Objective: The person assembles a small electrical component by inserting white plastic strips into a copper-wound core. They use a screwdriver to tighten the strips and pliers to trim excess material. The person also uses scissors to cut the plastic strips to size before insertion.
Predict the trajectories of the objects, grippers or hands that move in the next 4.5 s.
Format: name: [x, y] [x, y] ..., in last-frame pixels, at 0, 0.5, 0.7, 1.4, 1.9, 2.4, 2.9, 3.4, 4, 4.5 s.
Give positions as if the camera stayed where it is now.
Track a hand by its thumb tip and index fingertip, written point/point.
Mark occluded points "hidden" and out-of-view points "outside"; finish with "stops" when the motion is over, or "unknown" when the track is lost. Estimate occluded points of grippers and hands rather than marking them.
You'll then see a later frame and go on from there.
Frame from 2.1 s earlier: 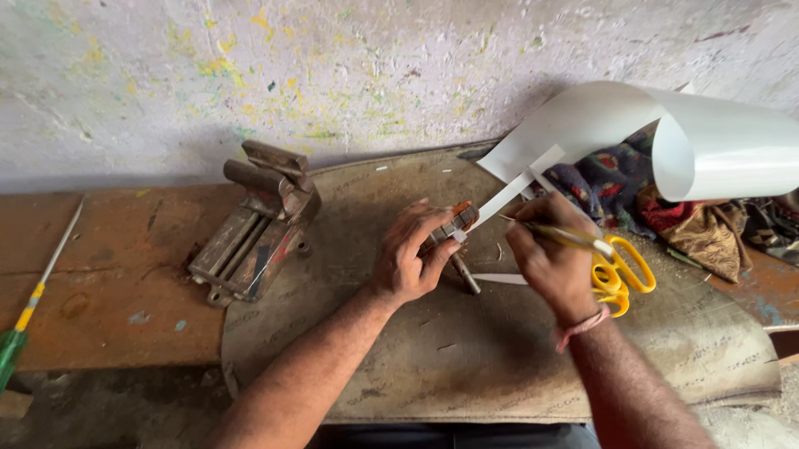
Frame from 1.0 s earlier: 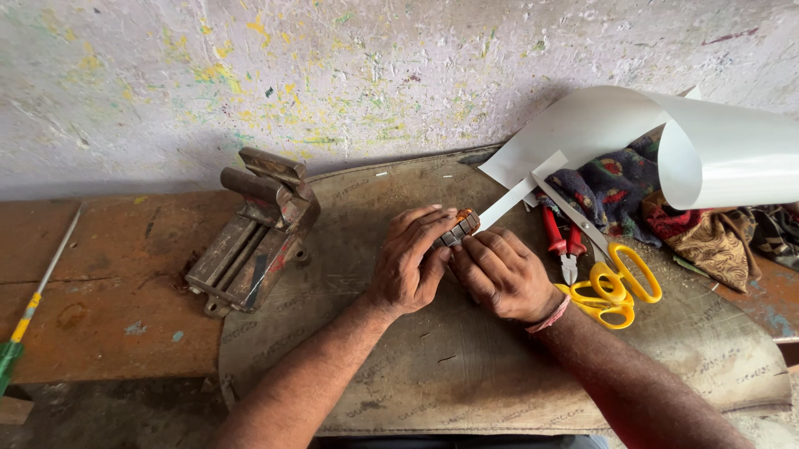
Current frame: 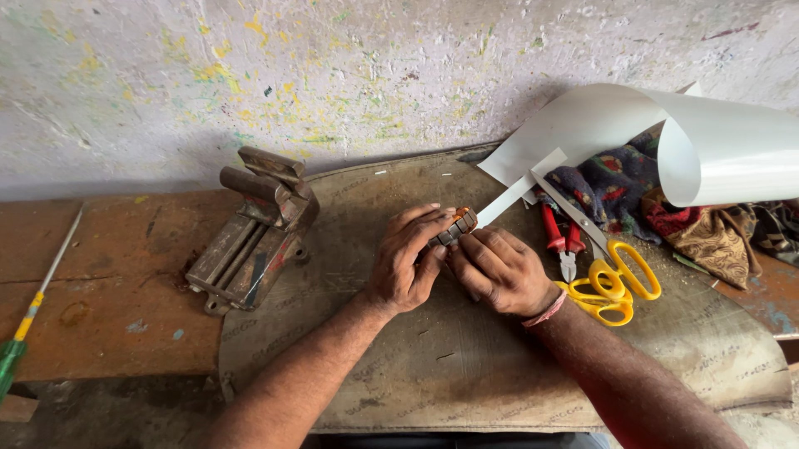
right hand: [456, 263]/[455, 248] [453, 261]/[453, 246] [454, 262]/[454, 246] [455, 252]/[466, 221] [453, 259]/[456, 222] stops

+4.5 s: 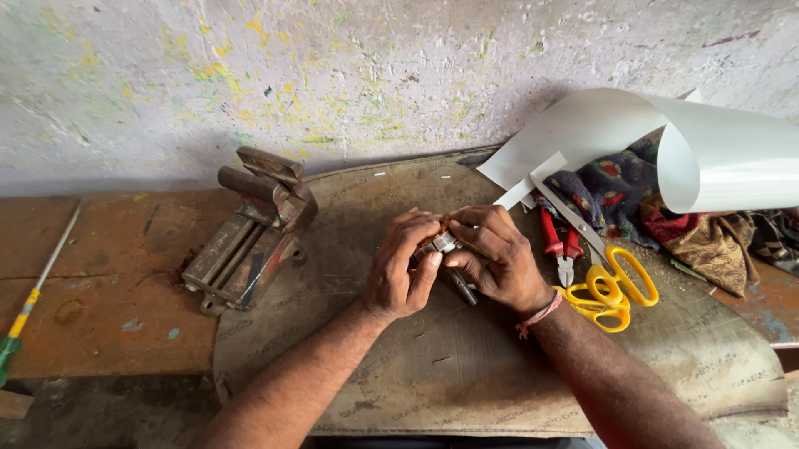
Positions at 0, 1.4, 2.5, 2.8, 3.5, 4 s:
small yellow tester screwdriver: hidden hidden [509, 257] [504, 254] [500, 236] [480, 233]
left hand: [436, 254]/[437, 225] [460, 261]/[442, 222] [459, 258]/[442, 227] [459, 258]/[442, 227] [458, 257]/[440, 227] [452, 258]/[440, 232]
right hand: [445, 264]/[451, 228] [518, 241]/[525, 233] [472, 258]/[484, 241] [469, 254]/[477, 238] [461, 247]/[469, 232] [449, 248]/[458, 235]

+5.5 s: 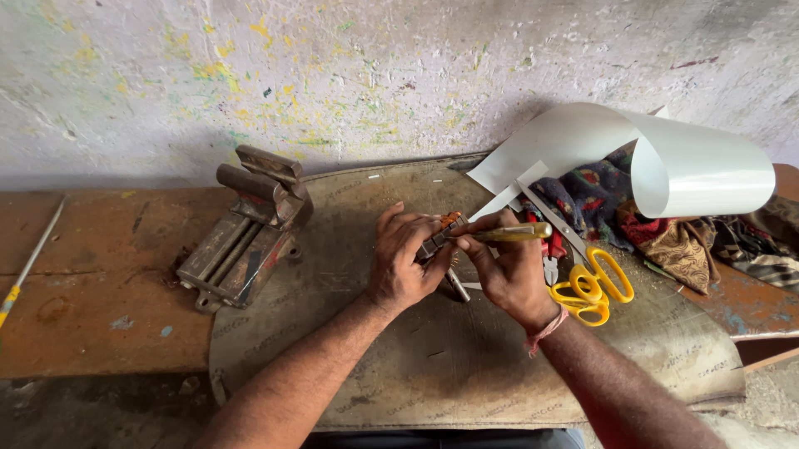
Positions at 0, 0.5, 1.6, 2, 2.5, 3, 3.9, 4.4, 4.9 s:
small yellow tester screwdriver: [506, 233] [499, 238] hidden hidden hidden [470, 245] [467, 246] [494, 232] [501, 248]
right hand: [461, 241]/[465, 230] [457, 238]/[464, 228] [443, 264]/[451, 219] [441, 255]/[450, 220] [442, 252]/[448, 225] [440, 257]/[447, 220] [438, 252]/[444, 218] [486, 255]/[493, 236] [445, 233]/[442, 226]

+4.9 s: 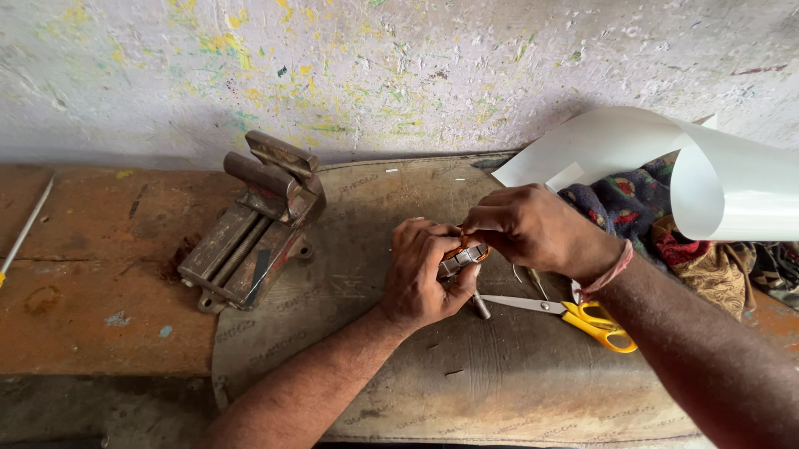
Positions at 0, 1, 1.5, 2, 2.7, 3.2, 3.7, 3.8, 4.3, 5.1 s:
copper-wound motor core with shaft: [463, 256] [457, 258] [457, 257] [453, 253] [430, 250] [449, 241] [457, 238] stops
left hand: [479, 268]/[457, 244] [475, 268]/[451, 244] [472, 264]/[454, 246] [432, 222]/[444, 195] [422, 251]/[399, 219] [434, 242]/[414, 215] [457, 264]/[454, 245] [458, 263]/[451, 245] [457, 253]/[452, 249] [456, 256]/[449, 246]
right hand: [472, 244]/[470, 236] [485, 251]/[469, 231] [466, 233]/[456, 233] [441, 294]/[496, 232] [457, 270]/[458, 223] [482, 245]/[470, 212] [476, 244]/[465, 213] [475, 245]/[463, 214] [475, 250]/[462, 218] [476, 249]/[460, 220]

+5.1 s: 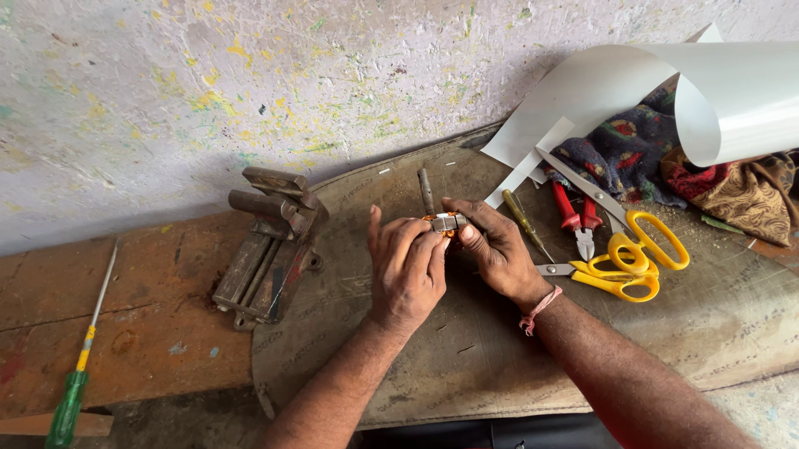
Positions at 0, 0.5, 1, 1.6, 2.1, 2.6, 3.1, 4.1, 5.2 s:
left hand: [446, 241]/[437, 233] [444, 240]/[437, 234] [440, 239]/[437, 234] [445, 236]/[436, 227] [449, 229]/[445, 197] [448, 229]/[445, 202] [449, 229]/[444, 205] [445, 231]/[444, 206] [460, 243]/[404, 193]
right hand: [460, 231]/[447, 205] [462, 232]/[446, 203] [452, 242]/[467, 227] [457, 235]/[461, 227] [457, 235]/[468, 226] [459, 233]/[467, 229] [457, 237]/[463, 235] [453, 233]/[463, 232] [443, 262]/[461, 228]

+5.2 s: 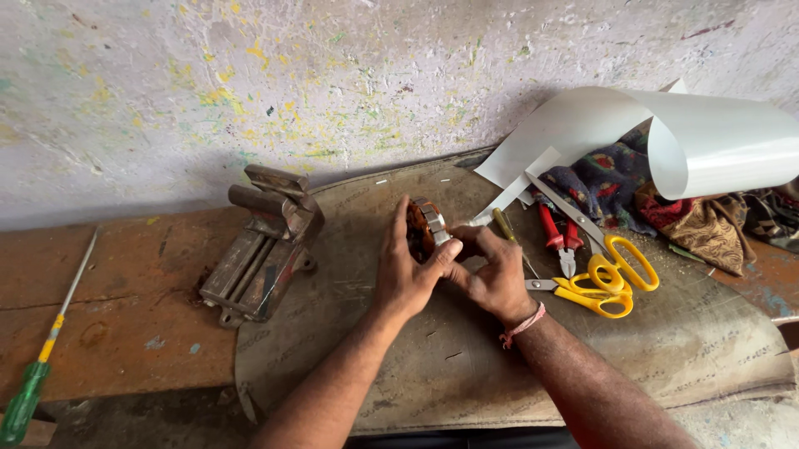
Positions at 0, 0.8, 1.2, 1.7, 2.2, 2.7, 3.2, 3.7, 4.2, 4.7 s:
copper-wound motor core with shaft: [429, 229] [441, 241] [440, 245] stops
small yellow tester screwdriver: [511, 238] [511, 238] [511, 238] [511, 238] [511, 238] [511, 238] [511, 238] [511, 238] [520, 206] [490, 244]
left hand: [453, 247]/[400, 200] [448, 265]/[445, 211] [444, 258]/[442, 230] [443, 253]/[440, 232] [441, 253]/[440, 232] [446, 252]/[446, 226] [444, 251]/[442, 228] [452, 256]/[437, 225] [457, 255]/[442, 225] [459, 256]/[442, 228]
right hand: [436, 265]/[454, 234] [453, 257]/[455, 220] [448, 252]/[453, 216] [444, 252]/[454, 221] [447, 253]/[455, 224] [447, 255]/[454, 222] [445, 253]/[450, 221] [467, 239]/[486, 198] [538, 241]/[541, 218] [472, 255]/[471, 241]

